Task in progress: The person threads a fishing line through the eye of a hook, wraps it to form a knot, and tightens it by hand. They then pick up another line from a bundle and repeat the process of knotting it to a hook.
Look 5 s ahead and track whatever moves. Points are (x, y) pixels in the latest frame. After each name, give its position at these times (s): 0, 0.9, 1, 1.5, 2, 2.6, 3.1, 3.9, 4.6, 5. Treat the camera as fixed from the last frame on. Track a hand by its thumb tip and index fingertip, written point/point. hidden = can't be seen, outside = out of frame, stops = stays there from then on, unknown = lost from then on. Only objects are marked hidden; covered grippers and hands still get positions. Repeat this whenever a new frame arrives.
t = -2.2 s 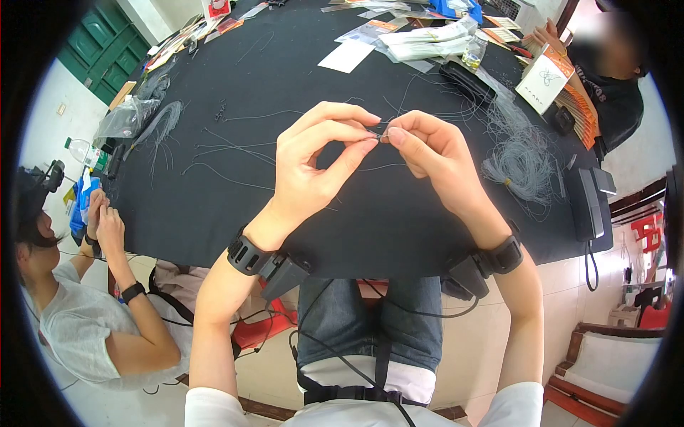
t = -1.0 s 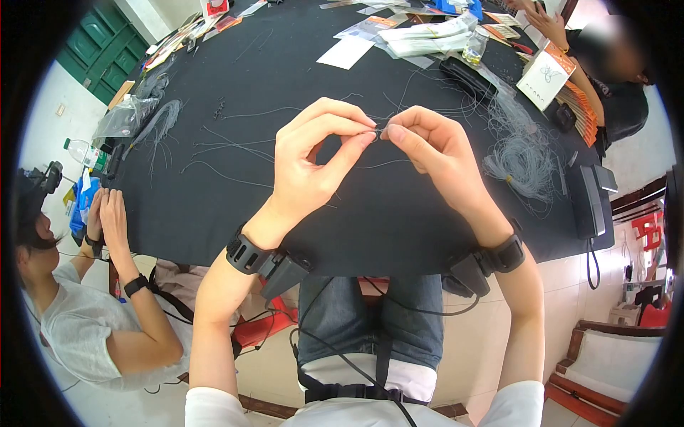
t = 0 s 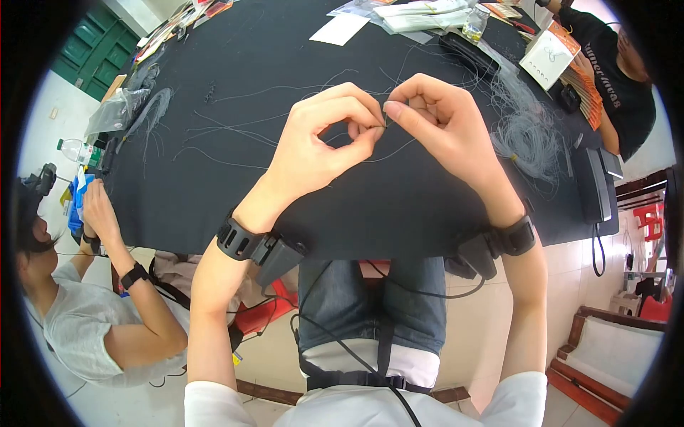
small dark fishing hook: (385, 123) (368, 106) (371, 112) (388, 125) (371, 104) (383, 121) (388, 133) (394, 135) (375, 106) (393, 134)
thin gray fishing line: (386, 115) (373, 115) (373, 118) (387, 116) (370, 113) (387, 114) (383, 125) (394, 119) (375, 118) (390, 124)
left hand: (373, 134)/(373, 129) (362, 116)/(360, 112) (365, 120)/(362, 117) (377, 134)/(379, 130) (364, 111)/(366, 108) (372, 123)/(374, 123) (378, 131)/(383, 129) (383, 137)/(389, 134) (368, 112)/(370, 109) (382, 135)/(387, 131)
right hand: (391, 109)/(393, 108) (379, 126)/(379, 128) (378, 126)/(378, 129) (392, 107)/(389, 109) (375, 120)/(374, 122) (395, 109)/(390, 110) (388, 123)/(380, 126) (399, 100)/(397, 114) (379, 128)/(374, 129) (392, 111)/(390, 122)

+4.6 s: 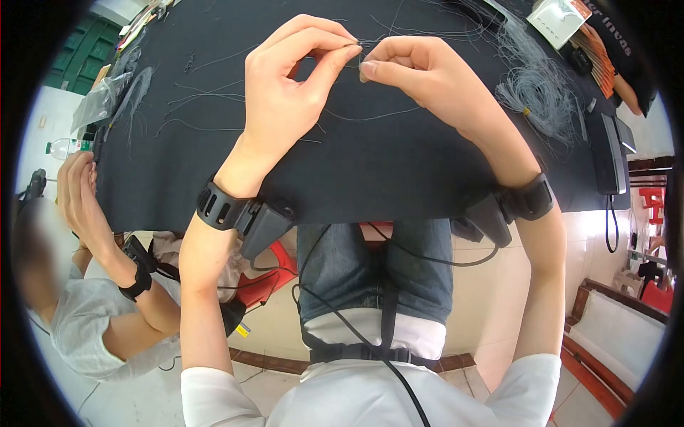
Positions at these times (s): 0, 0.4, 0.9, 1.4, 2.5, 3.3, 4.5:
small dark fishing hook: (360, 45) (384, 77) (363, 49) (314, 19) (341, 54) (349, 72) (355, 81)
thin gray fishing line: (361, 60) (380, 64) (371, 59) (374, 13) (425, 35) (368, 51) (361, 77)
left hand: (351, 52)/(354, 49) (371, 78)/(376, 73) (353, 54)/(355, 50) (301, 20)/(310, 19) (335, 53)/(338, 55) (340, 69)/(347, 69) (342, 74)/(354, 76)
right hand: (366, 70)/(362, 74) (380, 49)/(379, 63) (380, 64)/(382, 66) (431, 15)/(422, 23) (500, 11)/(492, 9) (386, 31)/(381, 52) (368, 74)/(365, 76)

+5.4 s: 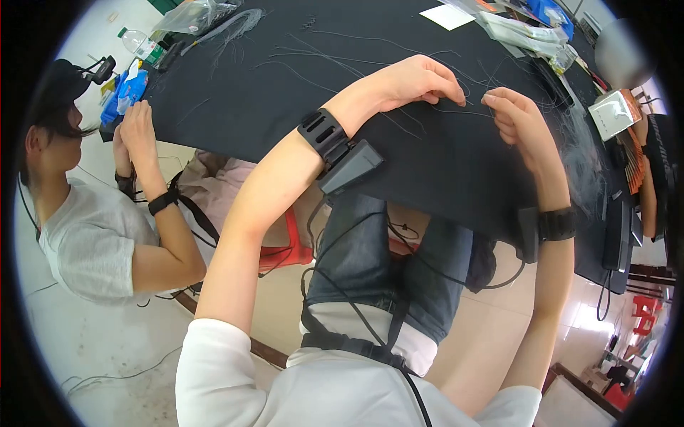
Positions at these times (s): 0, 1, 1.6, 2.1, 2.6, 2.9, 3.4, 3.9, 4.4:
small dark fishing hook: (465, 104) (470, 110) (470, 113) (466, 109) (468, 97) (464, 67) (461, 65) (465, 72) (475, 99)
thin gray fishing line: (477, 102) (472, 109) (472, 112) (471, 108) (475, 99) (484, 87) (489, 86) (490, 86) (478, 100)
left hand: (460, 94)/(464, 99) (465, 110)/(465, 112) (468, 110)/(468, 114) (463, 107)/(463, 110) (465, 94)/(464, 100) (463, 67)/(463, 72) (459, 65)/(458, 73) (462, 71)/(461, 77) (471, 100)/(469, 100)
right hand: (491, 96)/(483, 103) (476, 106)/(470, 120) (476, 108)/(473, 123) (478, 107)/(476, 122) (485, 100)/(478, 113) (495, 105)/(489, 115) (509, 106)/(507, 115) (510, 102)/(507, 110) (486, 101)/(476, 110)

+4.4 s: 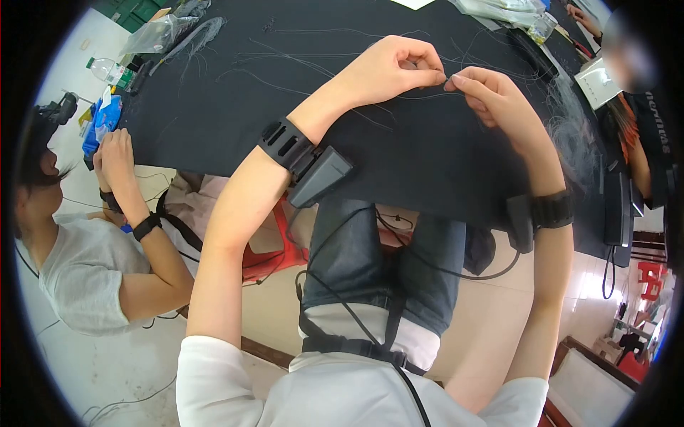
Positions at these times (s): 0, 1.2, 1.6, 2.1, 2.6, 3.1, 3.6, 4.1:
small dark fishing hook: (447, 78) (443, 79) (441, 78) (434, 67) (434, 90) (436, 93) (435, 80) (439, 85)
thin gray fishing line: (450, 79) (449, 81) (451, 81) (442, 72) (437, 90) (438, 95) (440, 83) (441, 86)
left hand: (441, 80)/(440, 81) (442, 77)/(438, 82) (440, 77)/(434, 82) (431, 67)/(426, 69) (421, 92)/(423, 93) (425, 95)/(424, 97) (426, 82)/(424, 83) (433, 85)/(431, 85)
right hand: (459, 79)/(450, 90) (459, 83)/(452, 92) (468, 78)/(457, 83) (459, 77)/(444, 89) (445, 87)/(435, 106) (447, 94)/(436, 104) (453, 81)/(442, 88) (446, 88)/(440, 99)

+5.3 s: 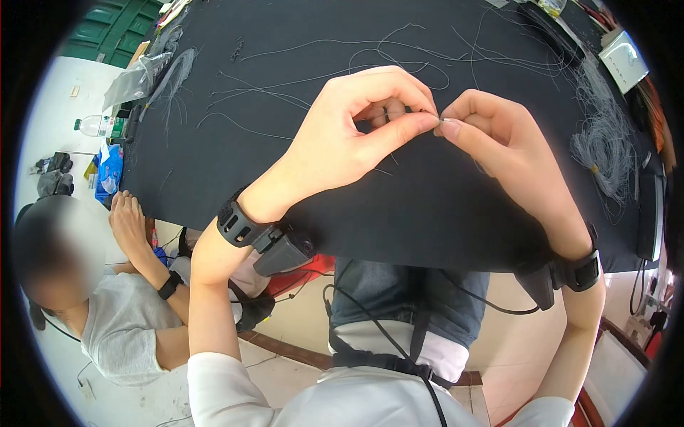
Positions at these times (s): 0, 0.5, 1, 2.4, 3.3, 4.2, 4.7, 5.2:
small dark fishing hook: (439, 121) (439, 122) (444, 140) (439, 128) (439, 120) (441, 139) (440, 142) (433, 123)
thin gray fishing line: (442, 121) (448, 115) (447, 129) (446, 123) (449, 118) (448, 134) (446, 137) (438, 128)
left hand: (419, 126)/(424, 121) (412, 123)/(426, 113) (420, 139)/(433, 129) (407, 129)/(428, 121) (407, 122)/(424, 111) (411, 138)/(430, 131) (407, 139)/(429, 132) (405, 126)/(422, 120)
right hand: (446, 128)/(446, 133) (465, 115)/(464, 124) (460, 133)/(464, 142) (457, 136)/(453, 137) (466, 112)/(460, 125) (466, 139)/(457, 147) (461, 146)/(453, 153) (454, 137)/(450, 143)

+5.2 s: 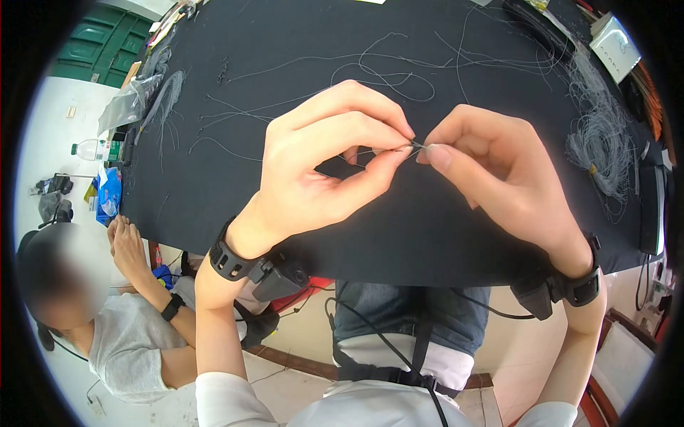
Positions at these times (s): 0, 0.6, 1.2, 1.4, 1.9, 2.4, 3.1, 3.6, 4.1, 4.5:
small dark fishing hook: (414, 144) (413, 148) (424, 172) (421, 164) (415, 147) (427, 168) (415, 141) (420, 155) (427, 162) (430, 170)
thin gray fishing line: (420, 148) (418, 160) (426, 164) (423, 160) (417, 157) (427, 159) (416, 149) (424, 152) (429, 154) (432, 154)
left hand: (385, 149)/(401, 143) (387, 153)/(401, 148) (396, 174)/(411, 171) (395, 169)/(407, 162) (387, 155)/(398, 151) (397, 171)/(412, 168) (389, 144)/(400, 137) (396, 154)/(408, 153) (402, 165)/(414, 162) (407, 172)/(416, 167)
right hand: (437, 157)/(434, 162) (439, 177)/(444, 178) (440, 153)/(441, 155) (433, 161)/(437, 160) (431, 174)/(441, 178) (440, 150)/(443, 154) (425, 164)/(432, 169) (440, 153)/(443, 160) (445, 137)/(433, 150) (444, 134)/(433, 144)

